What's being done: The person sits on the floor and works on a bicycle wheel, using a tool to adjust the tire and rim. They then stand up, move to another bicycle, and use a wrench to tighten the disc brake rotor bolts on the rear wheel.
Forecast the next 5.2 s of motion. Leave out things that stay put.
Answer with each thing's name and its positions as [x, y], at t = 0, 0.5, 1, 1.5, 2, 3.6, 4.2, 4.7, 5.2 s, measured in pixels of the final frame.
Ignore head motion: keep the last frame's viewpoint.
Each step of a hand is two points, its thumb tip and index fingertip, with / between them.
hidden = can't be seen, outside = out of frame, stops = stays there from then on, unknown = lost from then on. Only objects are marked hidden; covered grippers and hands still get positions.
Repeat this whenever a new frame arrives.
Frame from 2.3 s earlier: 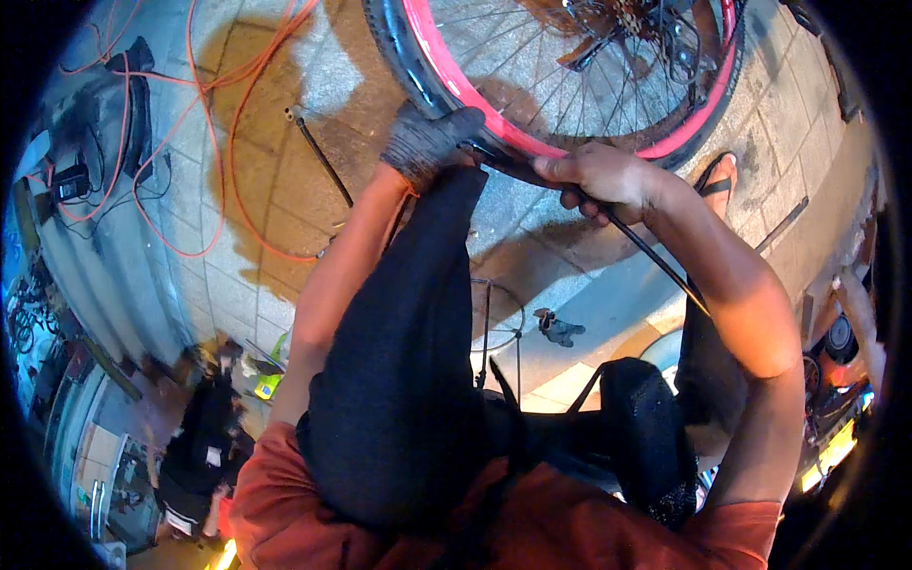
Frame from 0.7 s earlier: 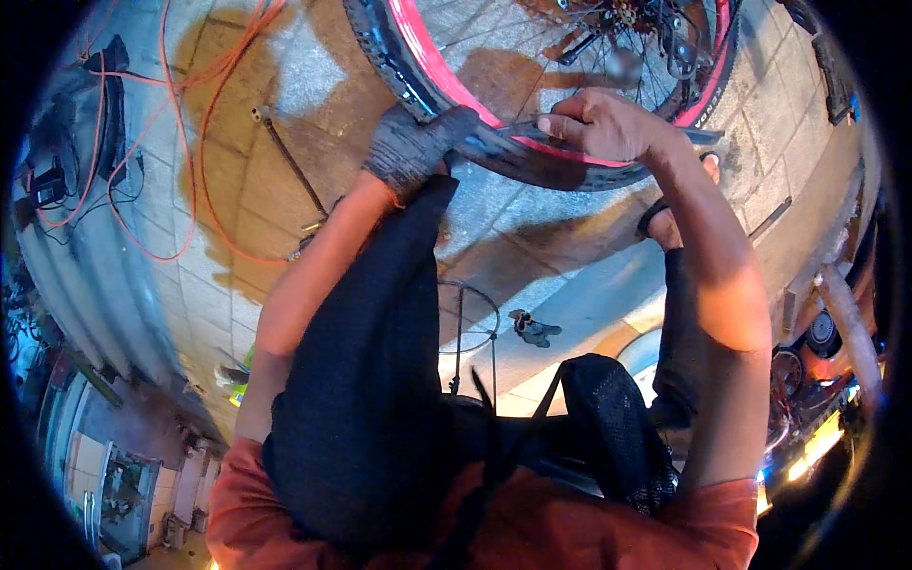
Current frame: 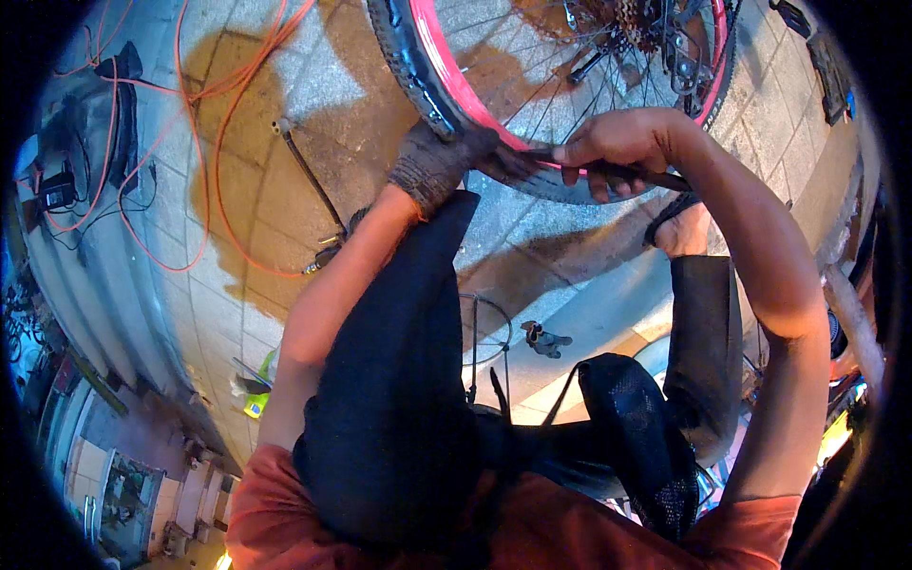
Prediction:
long flat metal tire lever: [616, 168] [519, 266] [649, 212] [632, 155] [643, 178] [597, 278] [568, 293] stops
bicycle rear wheel with pink rim: [584, 36] [590, 28] [587, 45] [589, 47] [581, 35] [588, 45] [580, 34] outside [604, 8]
left hand: [492, 139]/[486, 138] [493, 139]/[488, 139] [445, 70]/[450, 77] [498, 143]/[491, 140] [498, 146]/[489, 140] [505, 152]/[498, 134] [483, 93]/[478, 97] outside [415, 6]/[384, 23]
right hand: [557, 159]/[577, 186] [496, 212]/[505, 225] [598, 183]/[595, 162] [571, 165]/[582, 166] [563, 180]/[585, 175] [553, 209]/[567, 224] [588, 308]/[600, 293] [628, 324]/[632, 302] [625, 337]/[633, 309]

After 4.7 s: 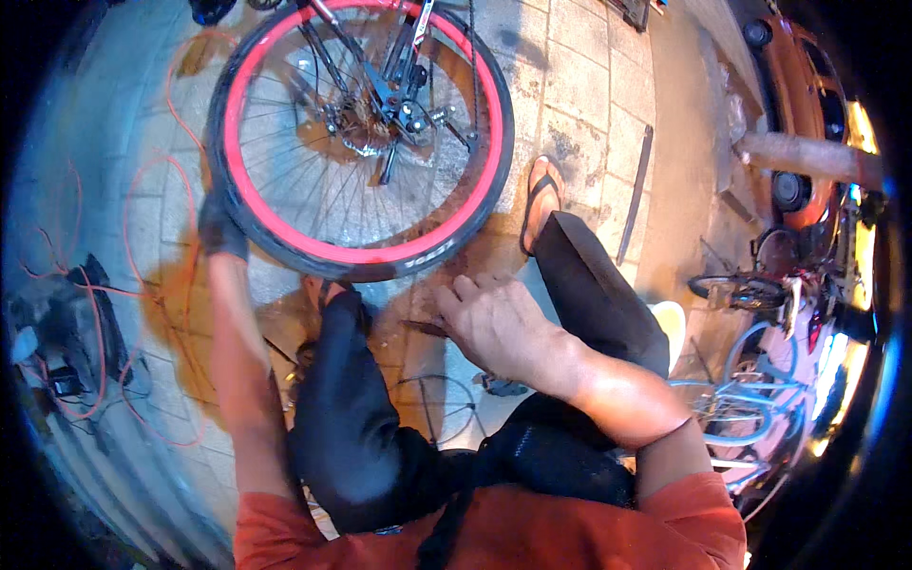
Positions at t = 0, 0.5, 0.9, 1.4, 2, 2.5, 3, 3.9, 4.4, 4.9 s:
left hand: [237, 185]/[249, 183] [269, 192]/[261, 208] [214, 152]/[230, 158] [257, 210]/[265, 210] [234, 171]/[245, 183] [307, 229]/[305, 228] [313, 244]/[315, 240] [341, 262]/[335, 254] [306, 288]/[304, 290] [260, 334]/[269, 332]
right hand: [468, 325]/[462, 309] [474, 336]/[465, 313] [477, 344]/[465, 316] [476, 349]/[465, 330] [473, 359]/[464, 344] [442, 360]/[438, 344] [414, 292]/[426, 287] [340, 237]/[346, 241] [375, 231]/[382, 232] [436, 271]/[440, 262]

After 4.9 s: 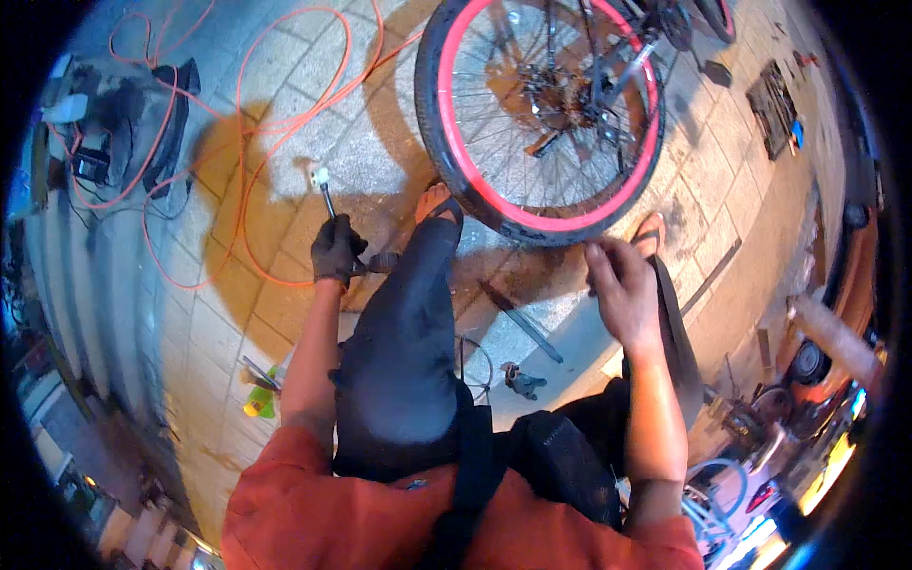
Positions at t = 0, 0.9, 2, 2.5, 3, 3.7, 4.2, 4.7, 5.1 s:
tire inflator gun with digital gauge: [349, 256] [592, 386] [554, 245] [550, 245] [551, 244] [555, 245] [558, 244] [555, 249] [576, 264]
left hand: [344, 218]/[352, 221] [562, 283]/[563, 271] [466, 180]/[460, 176] [473, 180]/[467, 173] [476, 178]/[468, 169] [468, 178]/[462, 171] [468, 174]/[451, 162] [464, 175]/[445, 160] [465, 165]/[448, 151]
right hand: [592, 251]/[590, 246] [575, 240]/[560, 240] [505, 182]/[504, 172] [495, 171]/[509, 153] [497, 176]/[508, 148] [499, 188]/[511, 176] [493, 260]/[504, 259] [519, 245]/[511, 244] [540, 269]/[540, 275]

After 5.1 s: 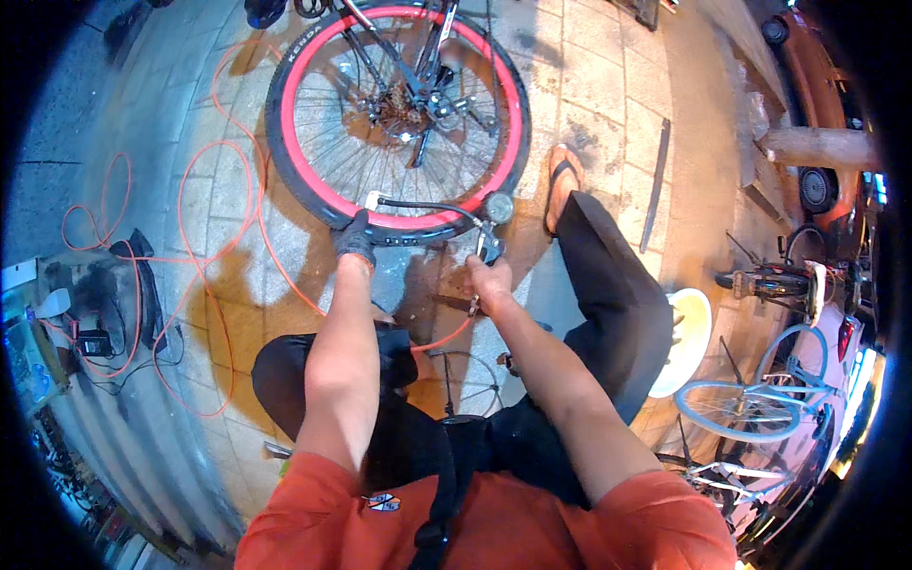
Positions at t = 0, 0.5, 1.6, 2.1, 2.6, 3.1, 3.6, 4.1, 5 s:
tire inflator gun with digital gauge: [489, 235] [493, 222] [484, 216] [486, 215] [486, 218] [488, 220] [488, 224] [487, 227] [476, 230]
left hand: [362, 211]/[348, 207] [354, 210]/[344, 206] [304, 195]/[314, 204] [301, 199]/[308, 204] [302, 198]/[313, 201] [302, 187]/[316, 187] [325, 188]/[309, 195] [388, 187]/[367, 182] [370, 203]/[374, 185]
right hand: [467, 257]/[474, 262] [473, 253]/[480, 270] [468, 252]/[489, 244] [461, 242]/[480, 239] [462, 246]/[486, 245] [461, 247]/[487, 249] [465, 248]/[484, 251] [465, 249]/[480, 262] [453, 252]/[468, 266]

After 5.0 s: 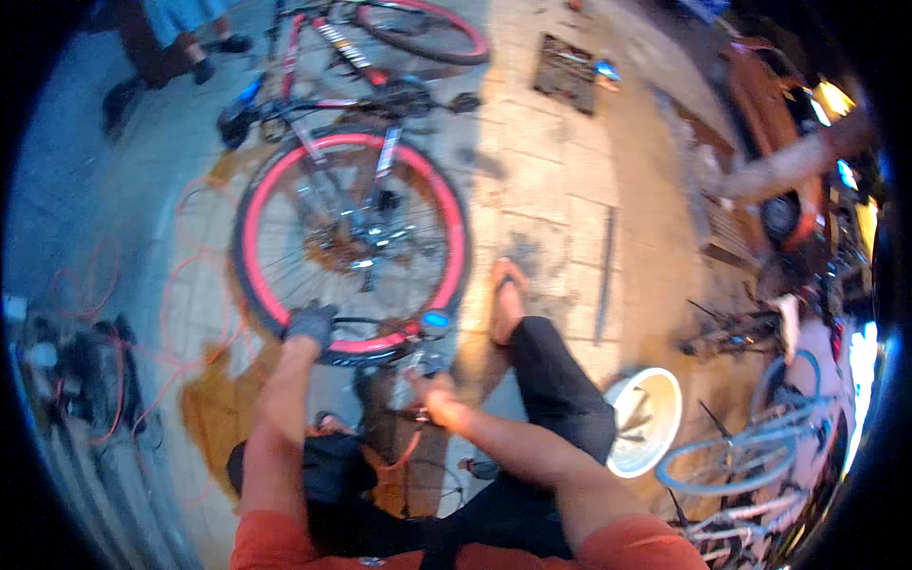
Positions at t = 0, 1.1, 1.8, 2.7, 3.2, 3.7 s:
tire inflator gun with digital gauge: [425, 349] [291, 303] [199, 414] [238, 440] stops
left hand: [327, 326]/[331, 309] [296, 361]/[300, 341] [210, 450]/[204, 437] [223, 511]/[210, 502] [318, 559]/[297, 552] [317, 545]/[307, 533]
right hand: [403, 371]/[420, 383] [338, 362]/[334, 341] [427, 389]/[435, 382] [408, 390]/[422, 389] [372, 417]/[397, 423] [332, 399]/[353, 391]

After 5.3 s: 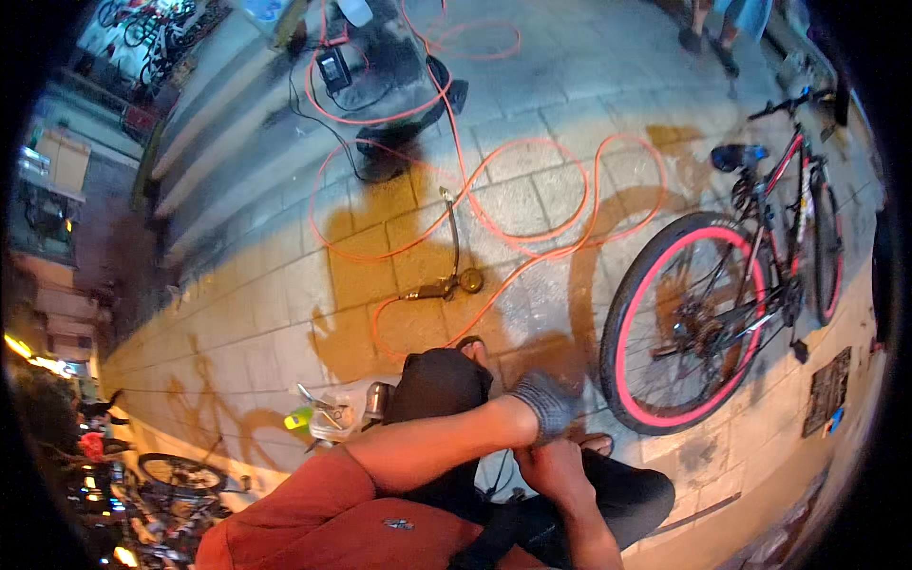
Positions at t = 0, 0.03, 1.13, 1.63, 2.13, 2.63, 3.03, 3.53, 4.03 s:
left hand: [574, 407]/[576, 392] [583, 405]/[582, 392] outside [40, 332]/[56, 334] [58, 273]/[74, 276] [103, 234]/[118, 244] [220, 414]/[249, 427] [203, 372]/[212, 378] [160, 366]/[164, 372]

